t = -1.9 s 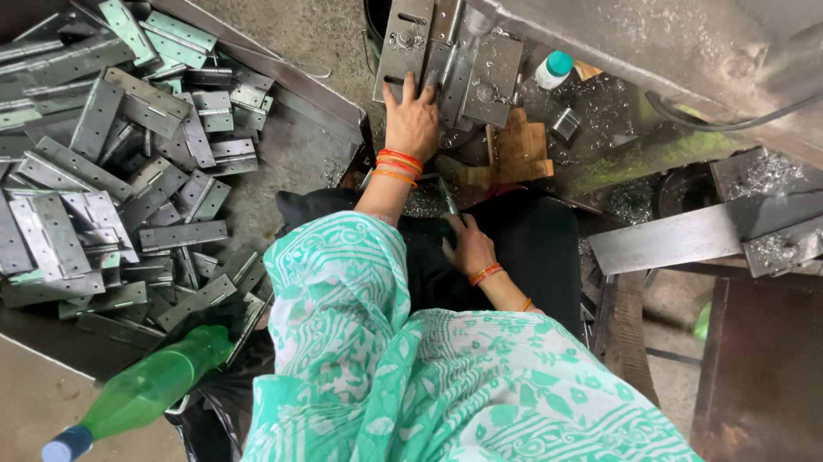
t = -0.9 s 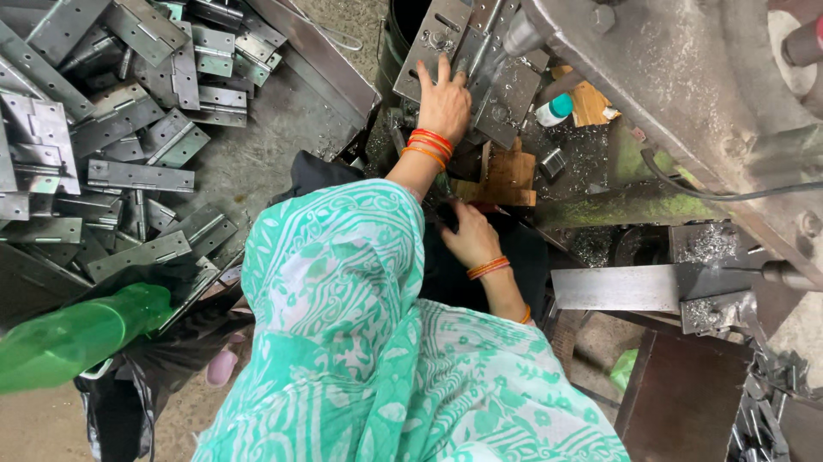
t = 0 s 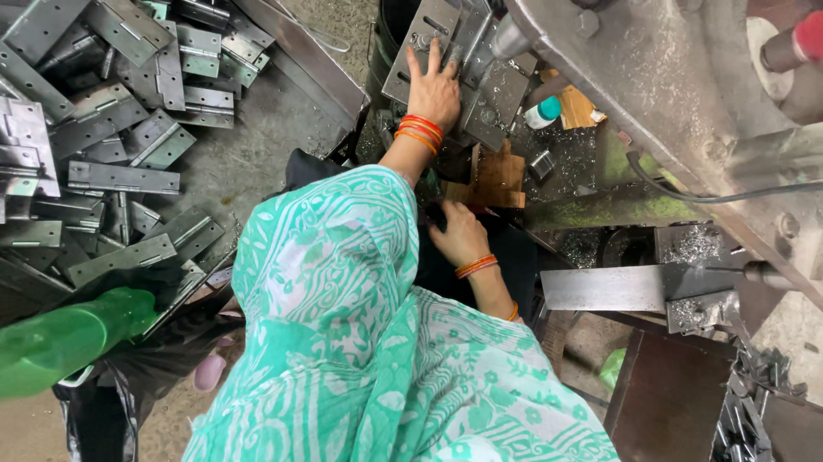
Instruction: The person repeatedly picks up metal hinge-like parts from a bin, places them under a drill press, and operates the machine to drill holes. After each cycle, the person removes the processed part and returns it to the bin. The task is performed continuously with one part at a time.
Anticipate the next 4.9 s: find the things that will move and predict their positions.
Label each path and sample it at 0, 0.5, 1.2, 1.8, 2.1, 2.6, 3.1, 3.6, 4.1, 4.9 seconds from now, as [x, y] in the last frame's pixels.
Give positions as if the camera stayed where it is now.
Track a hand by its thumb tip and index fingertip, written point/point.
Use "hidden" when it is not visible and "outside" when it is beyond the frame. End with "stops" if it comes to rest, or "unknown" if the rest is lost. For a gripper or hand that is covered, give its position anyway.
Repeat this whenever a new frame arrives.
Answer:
steel hinge: [475, 46] [481, 43] [483, 36] [449, 87] [456, 97] [477, 130] [459, 128] [462, 92] [466, 87] [463, 85]
drill press lever with black grip: [437, 214] [435, 216] [428, 229] [462, 210] [473, 215] [510, 237] [510, 237] [486, 183] [464, 230] [452, 224]
left hand: [459, 83]/[451, 73] [462, 75]/[454, 69] [460, 75]/[454, 62] [431, 132]/[429, 120] [433, 122]/[436, 109] [452, 115]/[462, 98] [435, 115]/[441, 81] [440, 146]/[443, 107] [442, 139]/[444, 106] [437, 119]/[438, 110]
right hand: [431, 227]/[440, 205] [426, 229]/[436, 205] [416, 240]/[426, 214] [425, 216]/[432, 195] [424, 216]/[431, 195] [485, 166]/[507, 147] [471, 172]/[478, 155] [445, 206]/[454, 174] [428, 246]/[438, 220] [430, 235]/[437, 212]

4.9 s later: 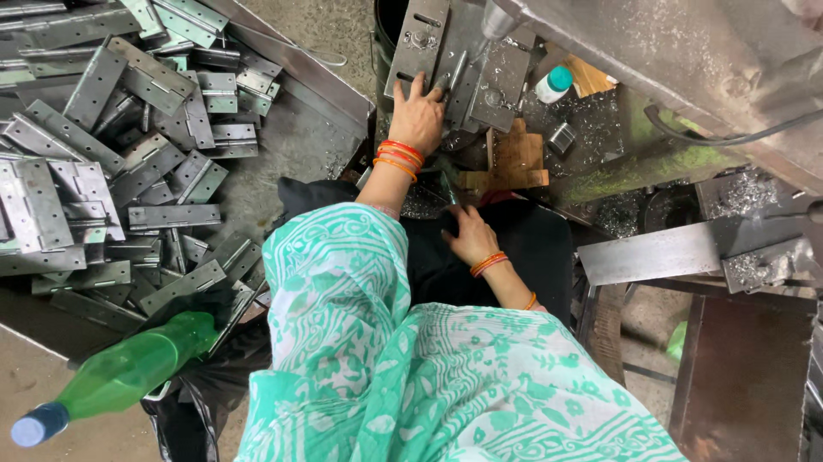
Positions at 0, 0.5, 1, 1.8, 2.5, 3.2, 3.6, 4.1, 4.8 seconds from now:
steel hinge: [455, 80] [456, 73] [456, 76] [456, 55] [461, 48] [465, 35] [461, 35] [465, 21] [468, 24]
drill press lever with black grip: [453, 221] [443, 228] [435, 219] [424, 230] [427, 234] [433, 226] stops
left hand: [435, 118]/[435, 109] [439, 120]/[439, 112] [438, 110]/[435, 104] [445, 94]/[441, 89] [449, 100]/[443, 90] [457, 67]/[449, 58] [454, 77]/[446, 72] [461, 60]/[452, 49] [461, 61]/[453, 50]

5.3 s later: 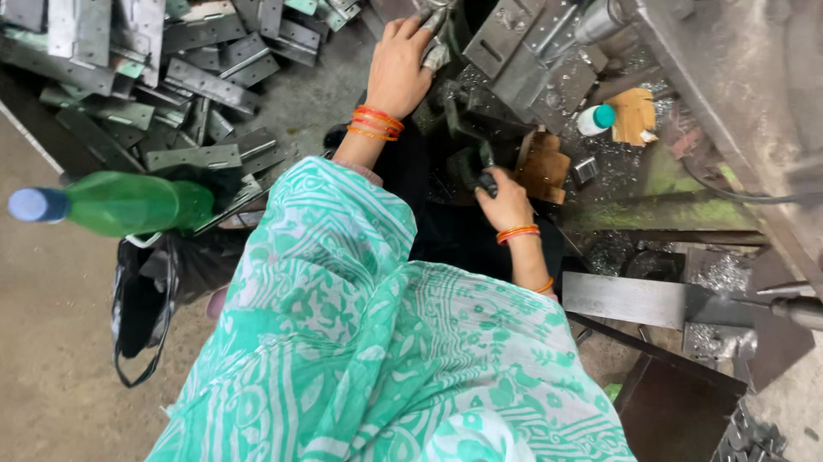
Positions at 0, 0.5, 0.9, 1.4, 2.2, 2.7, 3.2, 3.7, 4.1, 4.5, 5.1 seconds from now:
steel hinge: [193, 159] [193, 159] [188, 159] [270, 121] [322, 103] [319, 55] [516, 66] [534, 71] [544, 60] [539, 63] [550, 68]
steel hinge: [257, 149] [257, 149] [257, 149] [272, 138] [278, 120] stops
drill press lever with black grip: [487, 184] [485, 176] [484, 175] [486, 173] [484, 177] [468, 175] [477, 183] [474, 192] [470, 212] [468, 197] [467, 211]
left hand: [432, 57]/[432, 26] [303, 180]/[300, 161] [228, 153]/[229, 148] [297, 118]/[298, 104] [354, 122]/[335, 90] [320, 75]/[306, 37] [475, 128]/[488, 97] [486, 122]/[518, 93] [495, 105]/[528, 96] [488, 107]/[517, 100] [501, 92]/[504, 85]
right hand: [480, 189]/[488, 169] [472, 181]/[482, 162] [471, 180]/[481, 161] [473, 179]/[483, 161] [472, 184]/[481, 166] [459, 182]/[468, 163] [470, 196]/[484, 169] [465, 206]/[477, 182] [455, 216]/[471, 193] [459, 210]/[475, 187] [454, 217]/[470, 193]

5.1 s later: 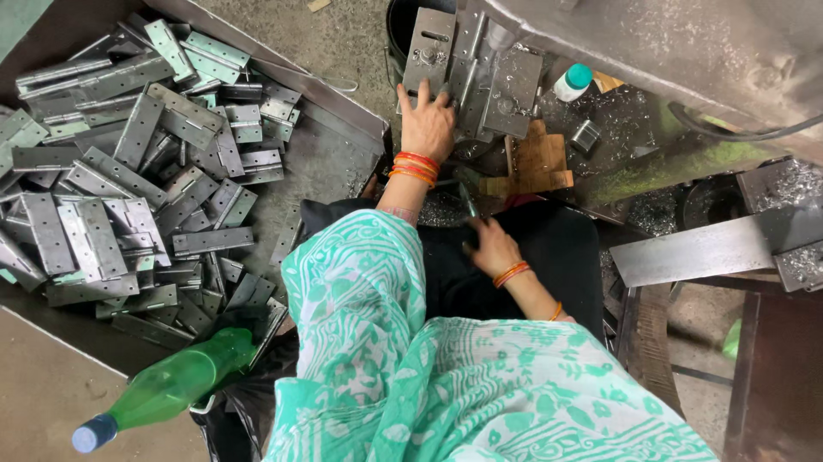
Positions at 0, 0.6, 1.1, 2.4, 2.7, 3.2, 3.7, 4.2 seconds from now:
steel hinge: [468, 85] [461, 68] [452, 64] [466, 41] [464, 46] [465, 42] [448, 67] [453, 69]
drill press lever with black grip: [473, 234] [468, 226] [462, 234] [467, 214] [471, 234] [466, 225] [464, 207] [466, 209]
left hand: [443, 122]/[444, 112] [449, 101]/[445, 94] [445, 100]/[442, 93] [456, 88]/[447, 89] [457, 83]/[448, 76] [455, 80]/[448, 68] [447, 121]/[442, 115] [459, 122]/[440, 105]
right hand: [464, 245]/[468, 217] [461, 236]/[465, 210] [456, 246]/[456, 225] [464, 228]/[465, 204] [460, 245]/[458, 217] [462, 238]/[467, 211] [464, 218]/[466, 191] [464, 220]/[471, 195]

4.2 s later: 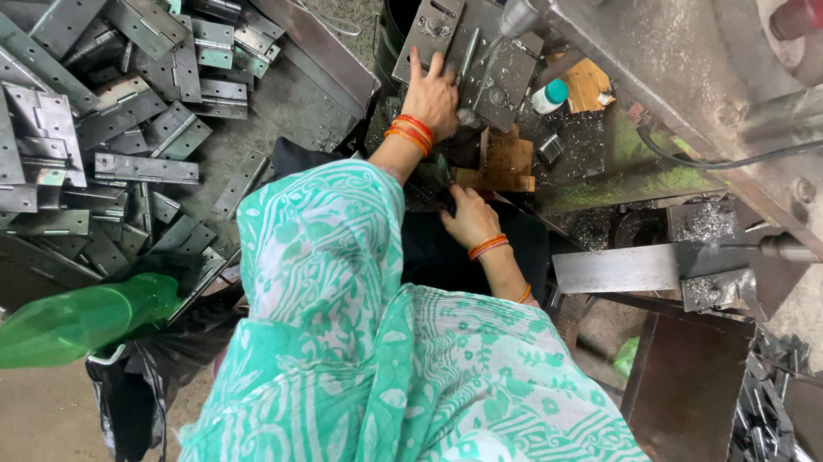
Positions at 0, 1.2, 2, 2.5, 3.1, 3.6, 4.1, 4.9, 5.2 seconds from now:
steel hinge: [468, 62] [483, 99] [471, 91] [464, 78] [470, 74] [473, 54] [475, 58] [484, 52] [490, 49]
drill press lever with black grip: [447, 201] [473, 225] [473, 225] [465, 193] [444, 232] [446, 220] [454, 205] [455, 212] [446, 225]
left hand: [460, 115]/[444, 93] [463, 91]/[460, 78] [444, 97]/[458, 69] [452, 128]/[447, 101] [446, 119]/[449, 99] [458, 90]/[452, 83] [457, 99]/[453, 91] [466, 84]/[463, 79] [471, 79]/[467, 77]
right hand: [443, 212]/[453, 190] [488, 151]/[493, 138] [468, 145]/[470, 126] [455, 196]/[465, 167] [429, 238]/[436, 211] [437, 227]/[445, 202] [447, 217]/[453, 194] [445, 222]/[455, 198] [433, 234]/[437, 211]

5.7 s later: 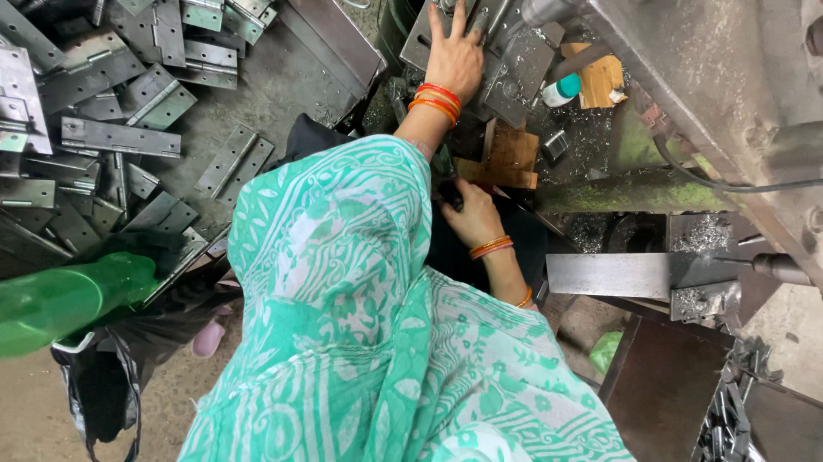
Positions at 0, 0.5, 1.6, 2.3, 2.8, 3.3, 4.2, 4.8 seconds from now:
steel hinge: [498, 22] [500, 16] [291, 64] hidden hidden hidden hidden hidden
steel hinge: [235, 164] [235, 164] [235, 164] [247, 149] [284, 74] [470, 70] [487, 36] [483, 28]
drill press lever with black grip: [450, 194] [449, 197] [450, 183] [451, 179] [449, 184] [448, 182] [432, 216] [433, 211]
left hand: [476, 56]/[471, 46] [482, 45]/[472, 38] [271, 70]/[289, 61] [236, 160]/[195, 127] [272, 73]/[234, 27] [454, 66]/[460, 27] [449, 91]/[449, 76] [460, 69]/[457, 65]
right hand: [444, 205]/[452, 183] [440, 206]/[447, 182] [439, 192]/[444, 169] [439, 188]/[444, 164] [440, 194]/[447, 171] [444, 193]/[454, 166] [417, 225]/[424, 201] [421, 218]/[429, 193]

